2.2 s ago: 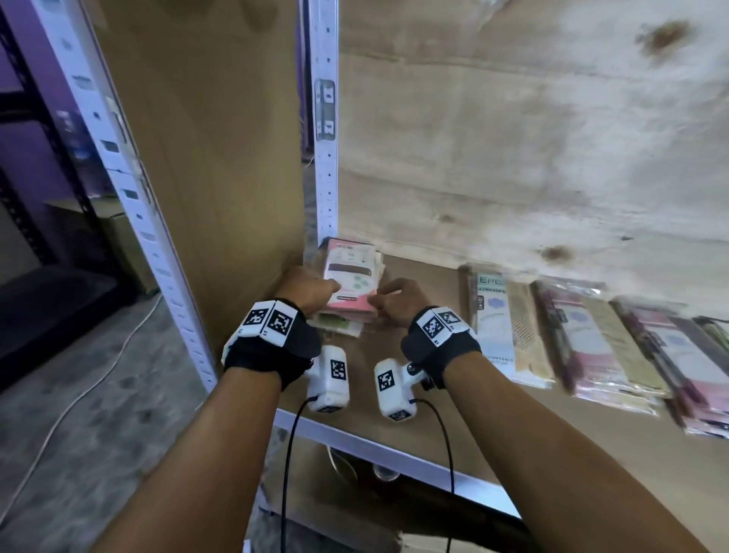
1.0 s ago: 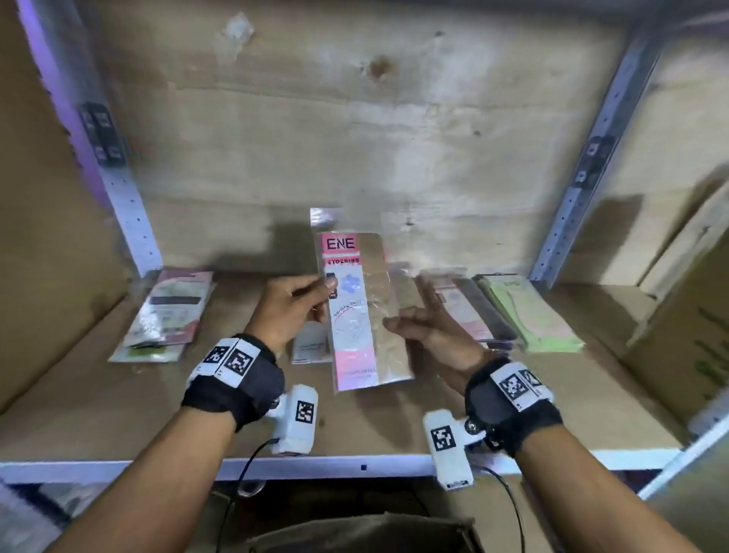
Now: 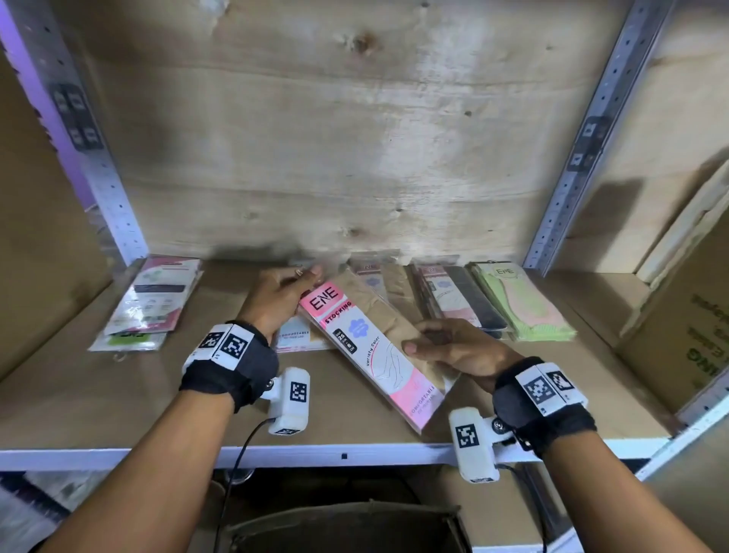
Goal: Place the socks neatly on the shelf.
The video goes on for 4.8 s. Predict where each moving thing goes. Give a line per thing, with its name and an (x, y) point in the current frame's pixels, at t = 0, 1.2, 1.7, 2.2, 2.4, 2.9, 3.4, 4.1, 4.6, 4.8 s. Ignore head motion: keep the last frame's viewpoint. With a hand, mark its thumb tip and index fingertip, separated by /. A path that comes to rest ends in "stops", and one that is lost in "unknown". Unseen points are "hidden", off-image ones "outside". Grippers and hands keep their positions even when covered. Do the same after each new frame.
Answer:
beige stocking pack with pink label: (378, 349) (339, 369) (338, 359) (367, 282) (371, 278) (383, 286) stops
black stocking pack with pink label: (156, 294) (156, 294) (156, 294) (156, 294) (156, 294) (156, 294) (156, 294) (161, 279) (165, 294) (167, 295)
left hand: (317, 265)/(322, 277) (267, 269)/(260, 313) (249, 260)/(279, 276) (353, 315)/(355, 308) (361, 311)/(356, 302) (367, 308)/(355, 298) (376, 314)/(368, 304) (186, 292)/(184, 297) (139, 306)/(130, 296) (139, 308)/(126, 296)
right hand: (406, 350)/(402, 344) (373, 366)/(363, 355) (368, 355)/(361, 350) (385, 307)/(381, 304) (385, 299)/(401, 285) (404, 304)/(415, 286) (403, 315)/(415, 301) (284, 306)/(282, 304) (186, 313)/(178, 307) (181, 315)/(185, 300)

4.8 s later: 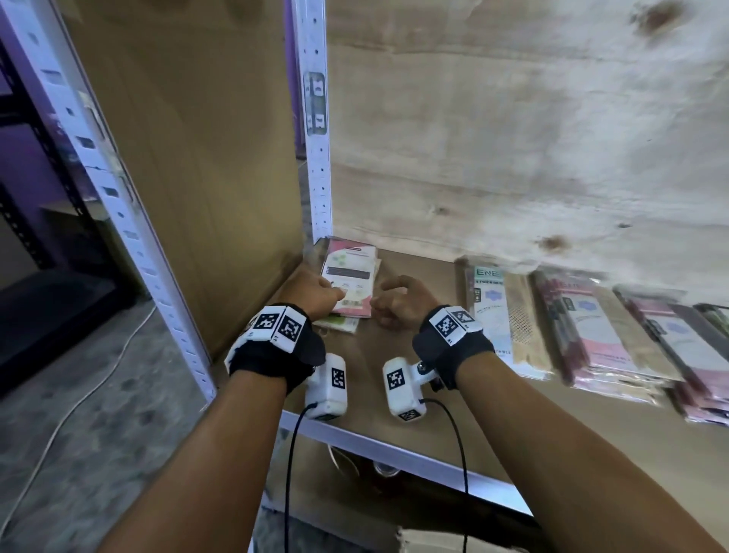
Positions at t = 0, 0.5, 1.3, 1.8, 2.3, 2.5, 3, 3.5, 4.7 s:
black stocking pack with pink label: (350, 278) (384, 289) (560, 336) (561, 350) (551, 378) (538, 349) (572, 324) (578, 377) (633, 382)
left hand: (340, 289)/(325, 275) (343, 299)/(364, 291) (553, 314)/(554, 314) (527, 280)/(523, 288) (526, 314)/(521, 325) (500, 300)/(488, 304) (535, 331)/(526, 323) (525, 279)/(494, 288) (534, 254)/(544, 295)
right hand: (375, 305)/(380, 290) (425, 297)/(420, 286) (621, 364)/(605, 355) (640, 388)/(615, 371) (660, 396)/(621, 379) (662, 369)/(629, 357) (624, 340)/(607, 336) (601, 371)/(578, 352) (705, 424)/(678, 392)

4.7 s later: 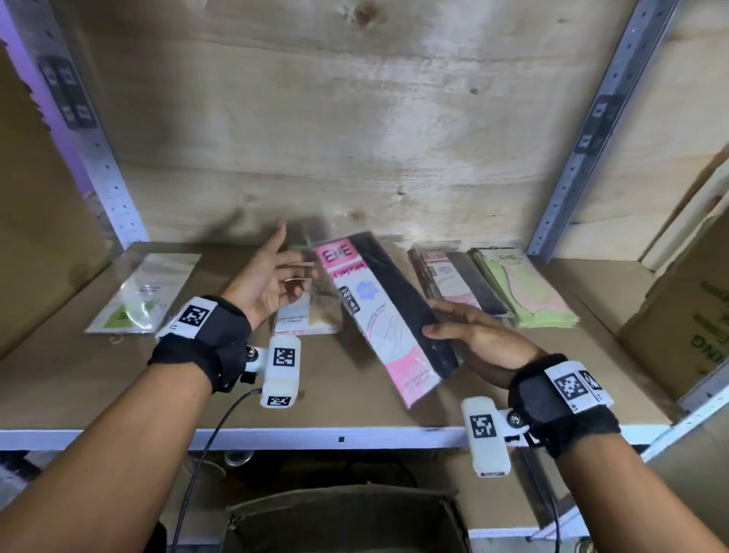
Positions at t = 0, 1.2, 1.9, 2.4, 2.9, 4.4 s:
black stocking pack with pink label: (385, 316) (463, 281) (457, 270) stops
light green sock pack: (146, 292) (146, 292) (146, 292) (165, 291) (159, 294) (393, 306)
left hand: (290, 223)/(317, 259) (463, 301)/(440, 285) (322, 240)/(329, 238) (134, 283)/(127, 277) (113, 304)/(108, 317) (370, 262)/(364, 257)
right hand: (425, 334)/(408, 315) (489, 298)/(494, 288) (433, 277)/(429, 272) (238, 300)/(232, 296) (177, 307)/(174, 297) (435, 332)/(419, 312)

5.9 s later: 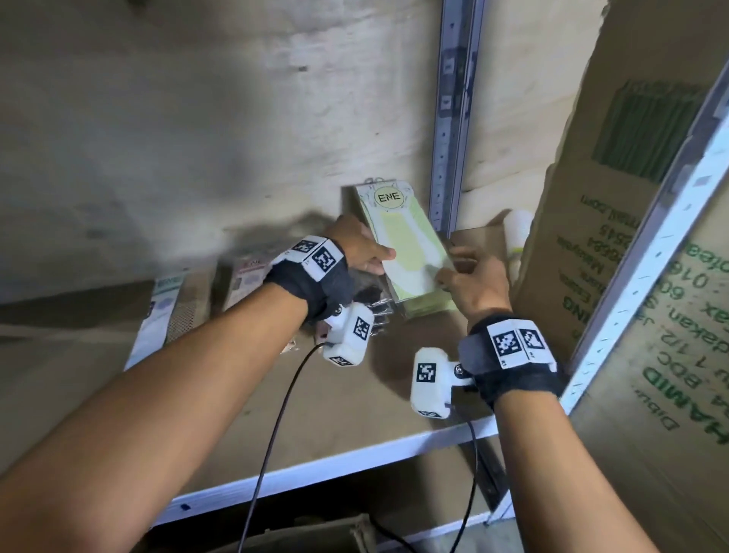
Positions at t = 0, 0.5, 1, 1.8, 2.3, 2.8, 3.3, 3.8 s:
light green sock pack: (404, 239) (416, 255) (425, 269) (415, 264) stops
right hand: (433, 274)/(447, 256) (450, 282)/(460, 266) (453, 286)/(459, 274) (375, 286)/(380, 277) (370, 289)/(377, 284) (373, 276)/(386, 269) (258, 305)/(264, 279) (258, 320)/(279, 291)

